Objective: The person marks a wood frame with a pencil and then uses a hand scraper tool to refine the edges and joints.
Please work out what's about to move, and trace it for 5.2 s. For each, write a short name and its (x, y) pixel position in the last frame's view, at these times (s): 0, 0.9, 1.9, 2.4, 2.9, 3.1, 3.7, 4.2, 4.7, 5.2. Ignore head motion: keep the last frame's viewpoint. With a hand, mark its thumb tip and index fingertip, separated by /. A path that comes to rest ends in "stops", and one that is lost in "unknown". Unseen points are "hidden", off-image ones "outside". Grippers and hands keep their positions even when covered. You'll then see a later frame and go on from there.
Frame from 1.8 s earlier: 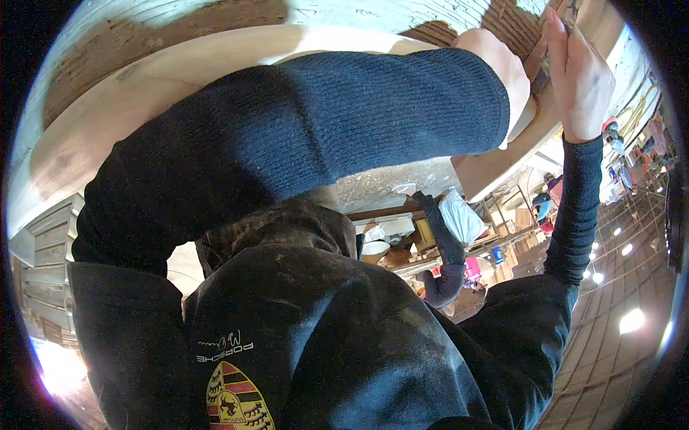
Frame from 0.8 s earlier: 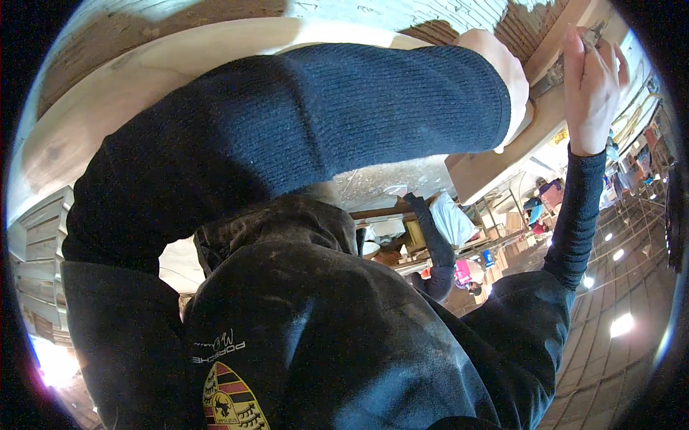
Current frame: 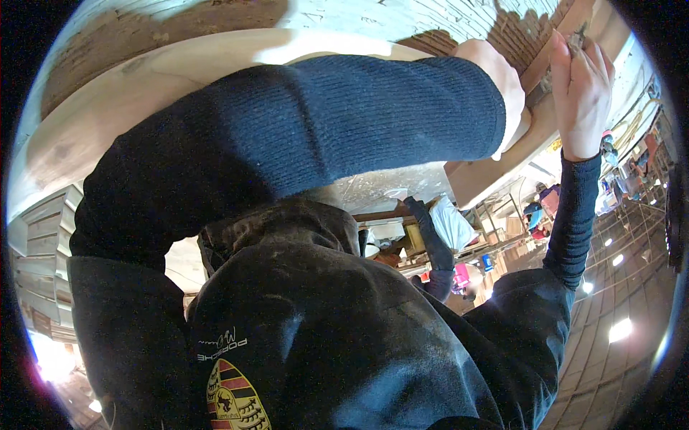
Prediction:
thin metal scraper blade: (566, 58) (593, 115) (478, 196) (496, 196) (494, 200) (494, 197) (496, 195) (497, 202) (502, 205) (470, 196)
left hand: (483, 142)/(476, 105) (481, 134)/(472, 112) (489, 142)/(486, 98) (493, 142)/(490, 91) (494, 147)/(493, 106) (493, 147)/(494, 110) (493, 145)/(496, 103) (490, 146)/(490, 92) (488, 147)/(489, 89) (489, 141)/(483, 86)
right hand: (554, 42)/(563, 49) (628, 134)/(594, 96) (476, 184)/(492, 167) (500, 195)/(513, 174) (496, 197)/(509, 174) (496, 193)/(508, 170) (497, 193)/(509, 170) (500, 190)/(509, 172) (509, 197)/(513, 173) (467, 182)/(491, 169)

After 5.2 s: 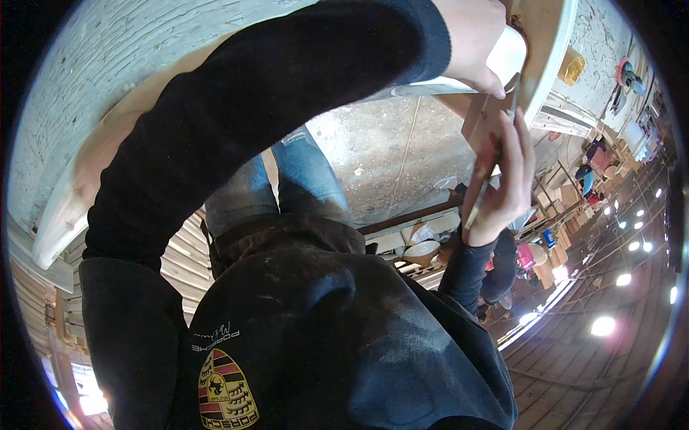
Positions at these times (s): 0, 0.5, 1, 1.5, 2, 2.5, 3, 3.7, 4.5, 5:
thin metal scraper blade: (496, 153) (463, 157) (449, 170) (466, 151) (475, 142) (471, 129) (479, 120) stops
left hand: (495, 83)/(469, 28) (497, 68)/(457, 20) (520, 72)/(472, 25) (523, 57)/(470, 26) (522, 76)/(470, 18) (508, 79)/(459, 23) (513, 85)/(465, 32) (512, 75)/(462, 26) (521, 91)/(460, 29) (521, 94)/(464, 24)
right hand: (490, 139)/(510, 114) (459, 170)/(463, 116) (450, 197)/(426, 163) (454, 155)/(480, 123) (459, 150)/(496, 116) (463, 139)/(486, 105) (466, 129)/(500, 95) (471, 124)/(489, 92) (471, 122)/(500, 96) (467, 119)/(499, 98)

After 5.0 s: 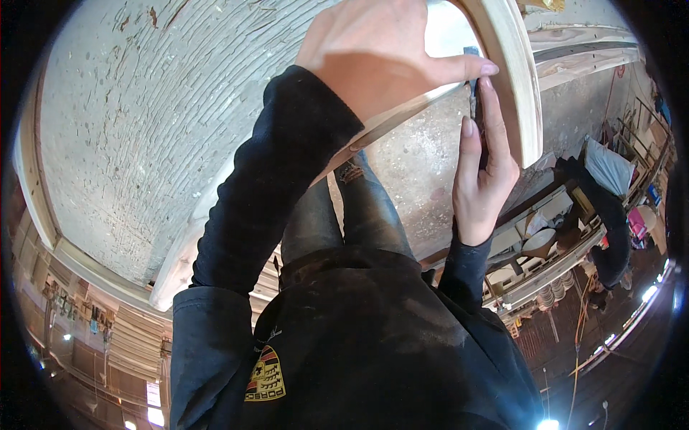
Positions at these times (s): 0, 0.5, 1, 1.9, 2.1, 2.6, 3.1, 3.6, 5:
thin metal scraper blade: (477, 116) (484, 107) (486, 106) (483, 106) (483, 108) (482, 105) (479, 94) (483, 93) (490, 106)
left hand: (498, 65)/(405, 26) (492, 58)/(403, 30) (487, 56)/(408, 30) (492, 57)/(409, 28) (491, 54)/(408, 28) (491, 51)/(410, 26) (481, 60)/(405, 30) (486, 55)/(411, 27) outside/(400, 35)
right hand: (472, 119)/(489, 79) (487, 119)/(490, 73) (493, 124)/(489, 75) (489, 122)/(488, 75) (486, 122)/(485, 74) (483, 121)/(484, 73) (481, 104)/(484, 57) (495, 106)/(491, 54) (488, 119)/(496, 70)

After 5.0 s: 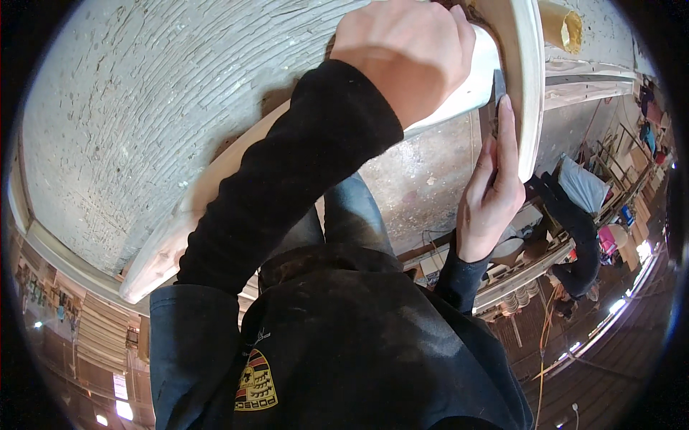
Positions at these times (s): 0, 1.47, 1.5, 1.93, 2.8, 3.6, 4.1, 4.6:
thin metal scraper blade: (496, 129) (520, 100) (522, 103) (517, 78) (547, 77) (498, 139) (517, 173) (506, 184)
left hand: (472, 23)/(429, 49) (468, 37)/(440, 80) (470, 41)/(443, 83) (471, 54)/(449, 80) (467, 49)/(442, 85) (453, 111)/(425, 52) (462, 107)/(433, 49) (439, 82)/(437, 56)
right hand: (490, 140)/(509, 98) (534, 119)/(524, 63) (535, 124)/(525, 69) (551, 111)/(529, 63) (550, 104)/(539, 42) (498, 168)/(514, 129) (532, 286)/(519, 155) (507, 214)/(499, 187)

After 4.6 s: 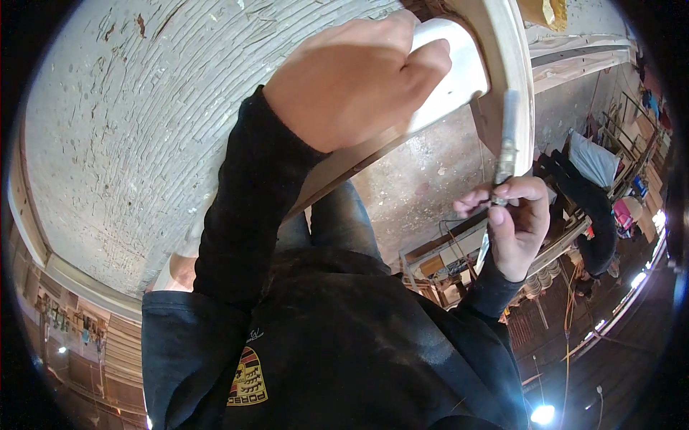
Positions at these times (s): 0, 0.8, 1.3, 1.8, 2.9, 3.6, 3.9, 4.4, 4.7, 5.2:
thin metal scraper blade: (503, 177) (506, 123) (510, 121) (506, 100) (499, 109) (508, 105) (538, 126) (529, 104) (534, 137) (530, 92)
left hand: (420, 82)/(414, 56) (449, 59)/(409, 40) (454, 54)/(418, 37) (455, 53)/(407, 45) (451, 53)/(411, 49) (409, 77)/(446, 40) (463, 76)/(408, 46) (468, 81)/(417, 51) (475, 84)/(422, 46) (477, 82)/(445, 54)
right hand: (506, 209)/(496, 181) (511, 153)/(520, 108) (513, 148)/(523, 102) (513, 142)/(521, 93) (508, 145)/(518, 105) (514, 146)/(518, 93) (533, 125)/(547, 120) (517, 101)/(535, 112) (529, 132)/(539, 138) (533, 114)/(539, 104)

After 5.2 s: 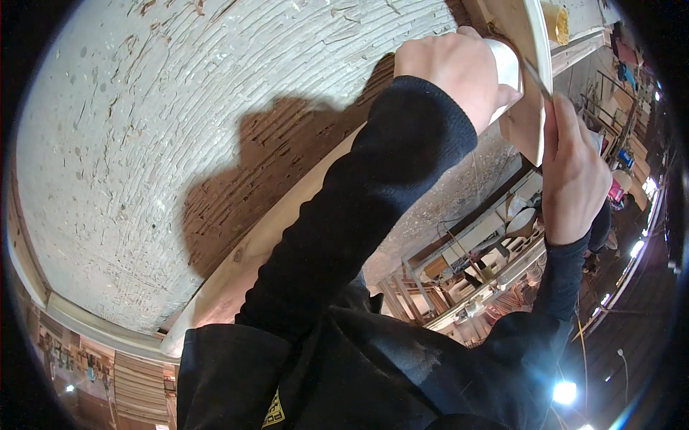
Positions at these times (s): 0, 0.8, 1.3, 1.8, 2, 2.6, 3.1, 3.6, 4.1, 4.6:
thin metal scraper blade: (547, 99) (618, 164) (574, 82) (570, 116) (572, 141) (566, 100) (589, 76) (568, 47) (586, 75) (588, 71)
left hand: (505, 91)/(474, 68) (505, 80)/(475, 52) (500, 94)/(470, 68) (503, 93)/(473, 67) (509, 97)/(481, 65) (499, 94)/(475, 73) (494, 94)/(468, 75) (506, 101)/(475, 81) (501, 106)/(477, 79) (503, 101)/(476, 85)
right hand: (550, 116)/(553, 107) (634, 171)/(613, 122) (548, 47)/(540, 36) (547, 78)/(545, 67) (555, 105)/(551, 94) (536, 72)/(534, 54) (549, 43)/(547, 36) (530, 34)/(527, 22) (549, 53)/(548, 42) (548, 46)/(543, 35)

